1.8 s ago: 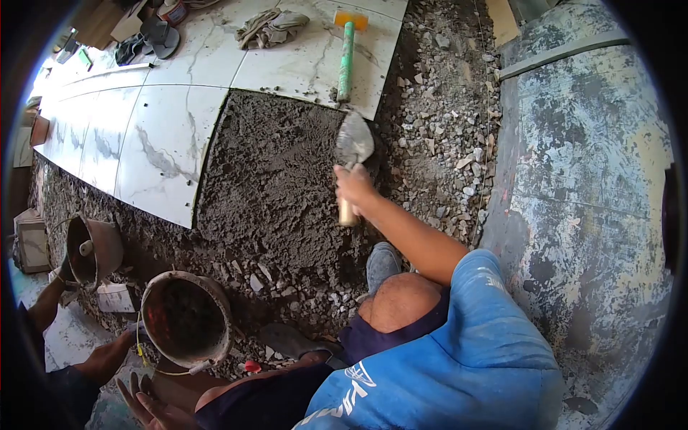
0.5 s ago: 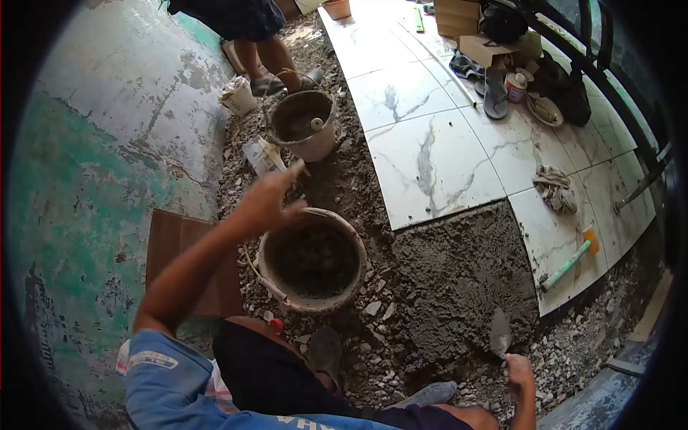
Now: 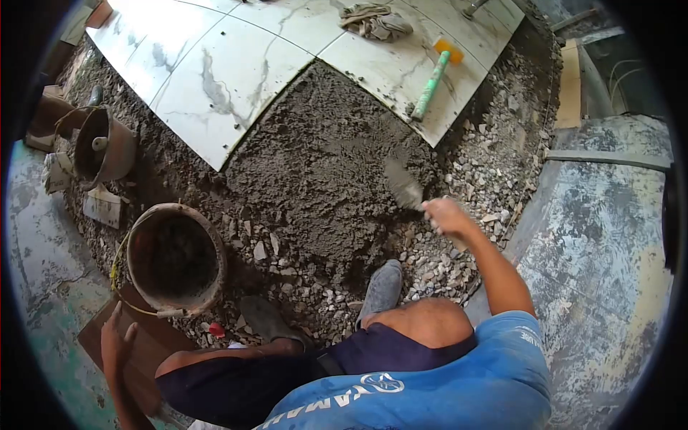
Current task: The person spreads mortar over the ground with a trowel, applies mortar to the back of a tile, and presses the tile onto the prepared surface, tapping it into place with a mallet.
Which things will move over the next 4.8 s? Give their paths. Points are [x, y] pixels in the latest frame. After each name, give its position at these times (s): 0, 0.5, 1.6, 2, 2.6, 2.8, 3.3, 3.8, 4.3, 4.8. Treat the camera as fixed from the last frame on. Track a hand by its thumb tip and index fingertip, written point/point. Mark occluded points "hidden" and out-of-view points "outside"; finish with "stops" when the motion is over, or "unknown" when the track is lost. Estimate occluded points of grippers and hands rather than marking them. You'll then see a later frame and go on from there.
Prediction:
pointed steel trowel with wooden handle: [414, 198] [386, 228] [352, 243] [357, 179] [367, 175] [349, 197] [342, 224] [313, 181] [293, 203] [318, 217]
left hand: [137, 333]/[119, 306] [227, 369]/[197, 320] [210, 355]/[186, 308] [210, 358]/[193, 317] [214, 363]/[189, 316] [208, 363]/[185, 319] [207, 367]/[183, 325] [212, 375]/[188, 332] [209, 378]/[184, 334] [210, 385]/[188, 341]
right hand: [424, 206]/[426, 219] [399, 236]/[406, 248] [376, 248]/[390, 244] [381, 190]/[387, 188] [375, 197]/[388, 196] [369, 211]/[385, 207] [367, 226]/[377, 214] [330, 183]/[347, 177] [307, 196]/[323, 203] [332, 215]/[351, 211]

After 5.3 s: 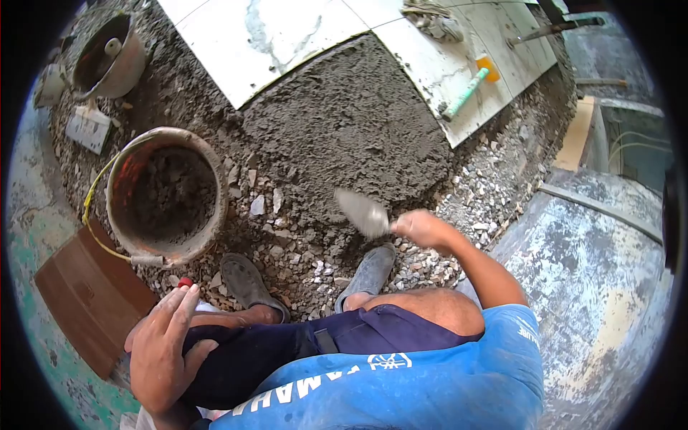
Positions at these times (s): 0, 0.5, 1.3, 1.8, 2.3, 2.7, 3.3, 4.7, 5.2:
pointed steel trowel with wooden handle: [371, 219] [364, 235] [447, 154] [448, 157] [435, 168] [354, 244] [395, 157] [277, 104] [284, 98]
square tile with ribbed brown back: [91, 298] [91, 298] [91, 298] [91, 298] [91, 298] [91, 298] [91, 298] [86, 302] [66, 289]
left hand: [209, 352]/[194, 293] [215, 342]/[201, 281] [220, 343]/[204, 281] [223, 334]/[211, 277] [222, 335]/[204, 275] [209, 335]/[188, 275] [86, 314]/[88, 309] [105, 350]/[109, 356] [54, 323]/[54, 325]
right hand: [395, 227]/[403, 233] [379, 246]/[387, 252] [453, 161]/[452, 176] [453, 169]/[455, 185] [439, 184]/[434, 191] [376, 254]/[382, 256] [407, 200]/[411, 181] [304, 153]/[314, 139] [311, 147]/[318, 134]

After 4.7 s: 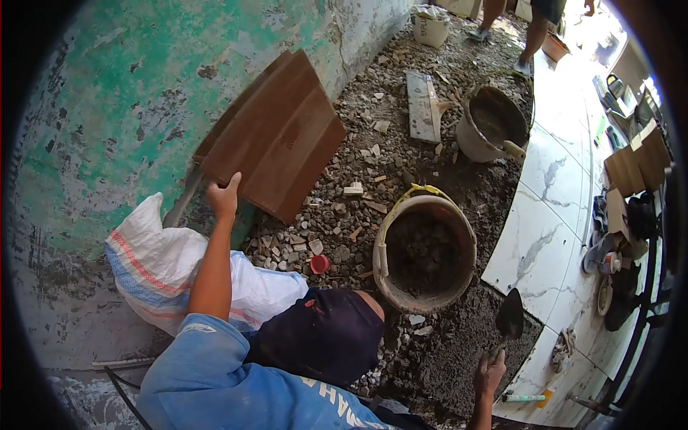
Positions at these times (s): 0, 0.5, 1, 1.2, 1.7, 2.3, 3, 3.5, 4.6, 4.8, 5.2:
pointed steel trowel with wooden handle: [507, 326] [509, 327] [566, 313] [579, 277] [577, 291] [591, 171] [412, 125] [461, 146] [486, 274] [496, 254] [512, 246]
square tile with ribbed brown back: [277, 138] [313, 127] [381, 55] [483, 70] [501, 205] [485, 274] [399, 245] [411, 246] [409, 237] [413, 235] [417, 233]
left hand: [237, 171]/[226, 172] [290, 114]/[281, 107] outside unknown
right hand: [486, 353]/[492, 353] [491, 357]/[496, 355] [538, 337]/[535, 335] [562, 307]/[555, 287] [554, 310]/[554, 310] [589, 229]/[600, 211] [438, 162]/[439, 145] [474, 189]/[484, 184] [460, 300]/[474, 297] [476, 285]/[488, 280] [492, 274]/[503, 273]

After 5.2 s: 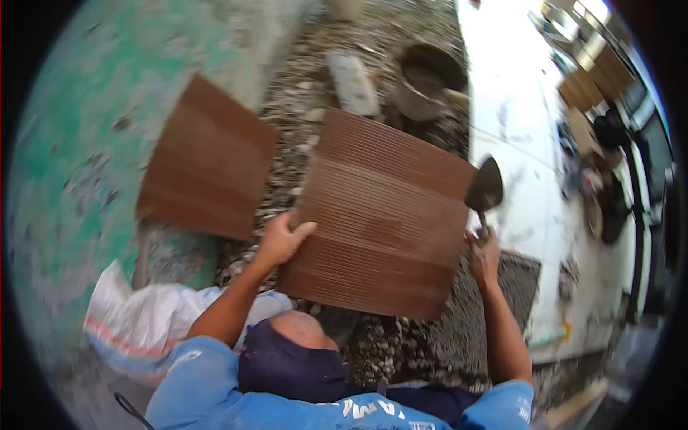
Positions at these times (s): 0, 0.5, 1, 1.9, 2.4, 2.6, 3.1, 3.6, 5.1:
pointed steel trowel with wooden handle: [484, 198] [460, 122] [259, 127] [295, 179] stops
left hand: [311, 224]/[299, 222] [319, 182]/[310, 171] [267, 136]/[264, 140] [285, 157]/[265, 117] unknown
right hand: [470, 234]/[481, 228] [465, 167]/[470, 158] [448, 130]/[454, 131] [579, 283]/[583, 280] outside outside unknown

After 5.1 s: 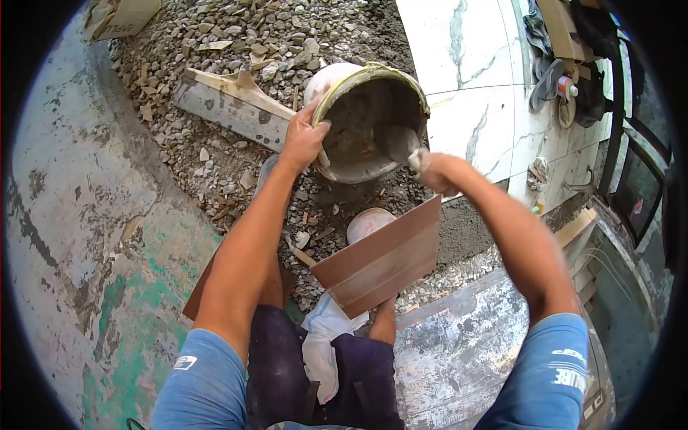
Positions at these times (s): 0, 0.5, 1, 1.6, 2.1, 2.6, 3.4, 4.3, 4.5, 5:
mortar-coated trowel with pale handle: [402, 147] [350, 161] [404, 139] [343, 142] [357, 135] [359, 121] [396, 186] [380, 282] [382, 287] [384, 295]
gray bucket of smooth mortar: [365, 123] [363, 121] [360, 121] [359, 117] [353, 106] [353, 104] [344, 100] stops
left hand: [330, 121]/[331, 96] [331, 119]/[328, 101] [325, 115]/[321, 104] [321, 110]/[320, 100] [309, 86]/[313, 82] [310, 83]/[311, 80] [327, 232]/[321, 231] [349, 232]/[330, 240] [349, 231]/[330, 233] [329, 217]/[312, 213]
right hand: [429, 179]/[426, 176] [347, 195]/[351, 184] [409, 189]/[417, 165] [341, 179]/[349, 152] [369, 183]/[371, 165] [372, 169]/[380, 161] [408, 234]/[413, 225] [380, 313]/[386, 311] [385, 309]/[390, 308] [397, 299]/[400, 294]

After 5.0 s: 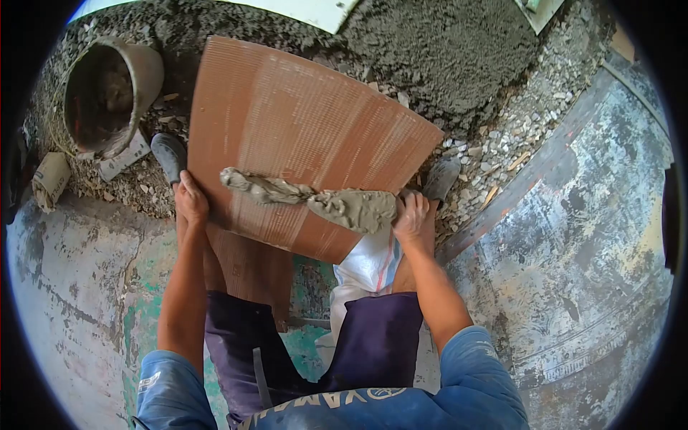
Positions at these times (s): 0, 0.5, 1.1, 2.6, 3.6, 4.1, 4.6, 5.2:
square tile with ribbed brown back: [306, 150] [303, 157] [304, 156] [305, 152] [292, 147] [273, 143] [262, 150] [267, 152]
mortar-coated trowel with pale handle: [363, 211] [355, 212] [356, 214] [376, 185] [376, 218] [292, 220] [272, 185] [252, 194]
left hand: [183, 172]/[192, 174] [177, 174]/[190, 177] [179, 174]/[192, 178] [179, 171]/[190, 177] [175, 176]/[188, 182] [177, 177]/[193, 179] [173, 190]/[182, 197] [180, 216]/[198, 207]
right hand: [395, 207]/[398, 196] [387, 198]/[389, 190] [384, 200]/[385, 194] [397, 235]/[413, 231] [365, 257]/[360, 265] [313, 251]/[326, 243] [301, 212]/[321, 205] [283, 213]/[298, 206]

